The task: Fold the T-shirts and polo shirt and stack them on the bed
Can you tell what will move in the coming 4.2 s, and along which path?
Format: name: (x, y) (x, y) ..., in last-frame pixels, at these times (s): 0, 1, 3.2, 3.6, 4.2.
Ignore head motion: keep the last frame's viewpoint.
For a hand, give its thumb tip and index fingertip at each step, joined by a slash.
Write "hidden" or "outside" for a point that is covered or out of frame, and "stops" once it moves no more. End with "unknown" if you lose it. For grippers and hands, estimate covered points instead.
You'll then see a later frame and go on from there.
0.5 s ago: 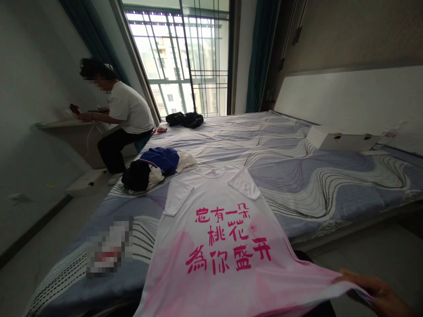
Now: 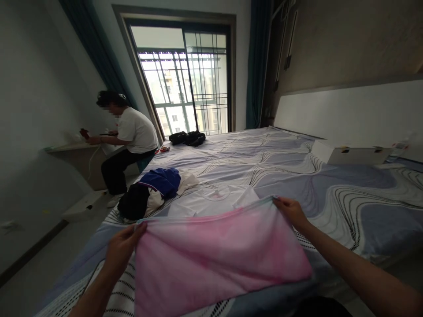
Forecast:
pink and white printed T-shirt: (221, 254) (216, 231) (223, 256) (224, 262) (223, 253)
left hand: (148, 225)/(147, 226) (175, 195)/(172, 199) unknown
right hand: (274, 200)/(271, 204) (252, 183)/(255, 185) (309, 281)/(313, 287) (281, 233)/(284, 231) (262, 199)/(264, 203)

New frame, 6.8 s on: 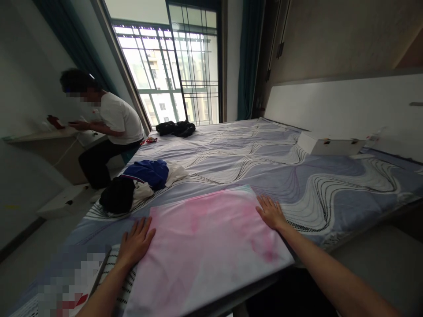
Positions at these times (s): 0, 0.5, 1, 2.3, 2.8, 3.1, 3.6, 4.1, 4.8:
pink and white printed T-shirt: (208, 242) (208, 242) (208, 242) (208, 241) (207, 225) (206, 225) (203, 226) (202, 222) (204, 227)
left hand: (152, 230)/(149, 218) (200, 238)/(200, 222) (164, 238)/(160, 225) (116, 302)/(122, 290) (151, 221)/(150, 224) (152, 216)/(149, 222) (151, 210)/(143, 208) (180, 217)/(178, 208) (156, 225)/(155, 217)
right hand: (257, 208)/(257, 197) (224, 241)/(224, 222) (245, 221)/(246, 207) (282, 238)/(279, 239) (251, 196)/(251, 199) (246, 191)/(248, 194) (246, 187)/(249, 181) (215, 212)/(217, 199) (256, 199)/(257, 195)

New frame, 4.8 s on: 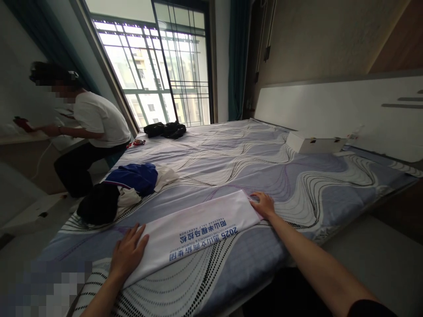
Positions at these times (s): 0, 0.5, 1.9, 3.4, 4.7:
pink and white printed T-shirt: (197, 232) (195, 231) (198, 230) (202, 229) (204, 227)
left hand: (143, 235)/(143, 226) (143, 234)/(142, 226) (113, 262)/(116, 253) (133, 253)/(132, 245) (157, 224)/(154, 216)
right hand: (249, 200)/(250, 196) (249, 192)/(249, 193) (254, 212)/(260, 217) (253, 211)/(256, 197) (239, 192)/(238, 188)

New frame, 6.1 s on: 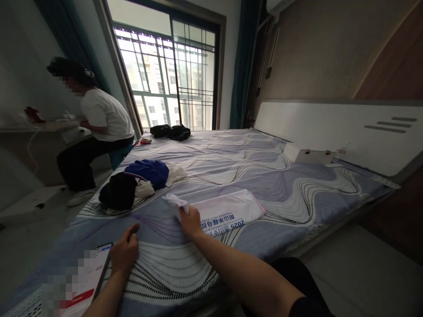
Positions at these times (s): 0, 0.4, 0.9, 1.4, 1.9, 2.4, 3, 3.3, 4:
pink and white printed T-shirt: (219, 211) (235, 208) (241, 205) (241, 208) (227, 231) (227, 230) (226, 232) (228, 225) (228, 225)
left hand: (133, 233)/(137, 224) (141, 232)/(140, 224) (220, 234)/(215, 219) (214, 228)/(217, 221) (196, 259)/(196, 246) (193, 260)/(197, 253) (199, 241)/(206, 237) (213, 228)/(215, 215) (198, 225)/(194, 213)
right hand: (180, 208)/(177, 213) (252, 199)/(253, 200) (258, 206)/(257, 206) (267, 203)/(266, 201) (252, 210)/(250, 215) (242, 213)/(245, 218) (238, 216)/(236, 203) (213, 236)/(210, 219) (236, 214)/(244, 204)

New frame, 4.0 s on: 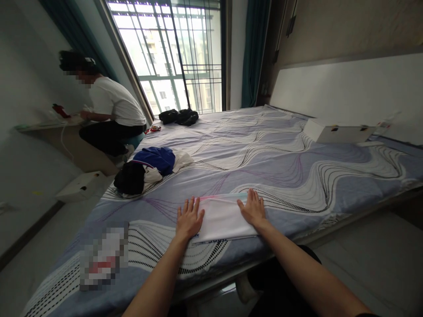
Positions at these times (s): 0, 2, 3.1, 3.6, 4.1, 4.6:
pink and white printed T-shirt: (223, 217) (291, 175) (291, 178) stops
left hand: (201, 211)/(198, 199) (291, 199)/(293, 185) (296, 199)/(304, 196) (297, 202)/(304, 196) (213, 203)/(208, 193) (193, 217)/(188, 205)
right hand: (240, 201)/(250, 190) (308, 181)/(316, 177) (261, 165)/(262, 160) (284, 174)/(287, 168) (282, 176)/(287, 171) (219, 211)/(222, 195)

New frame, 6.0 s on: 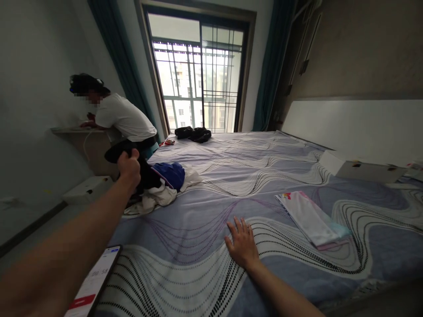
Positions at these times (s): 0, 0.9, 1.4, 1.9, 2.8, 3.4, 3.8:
black polo shirt: hidden (224, 219) (238, 230) (219, 265) (219, 251) (219, 254) (213, 290)
right hand: (227, 236)/(228, 223) (266, 229)/(266, 226) (268, 239)/(266, 229) (276, 233)/(281, 225) (269, 235)/(279, 215) (258, 243)/(252, 244) (258, 219)/(258, 219)

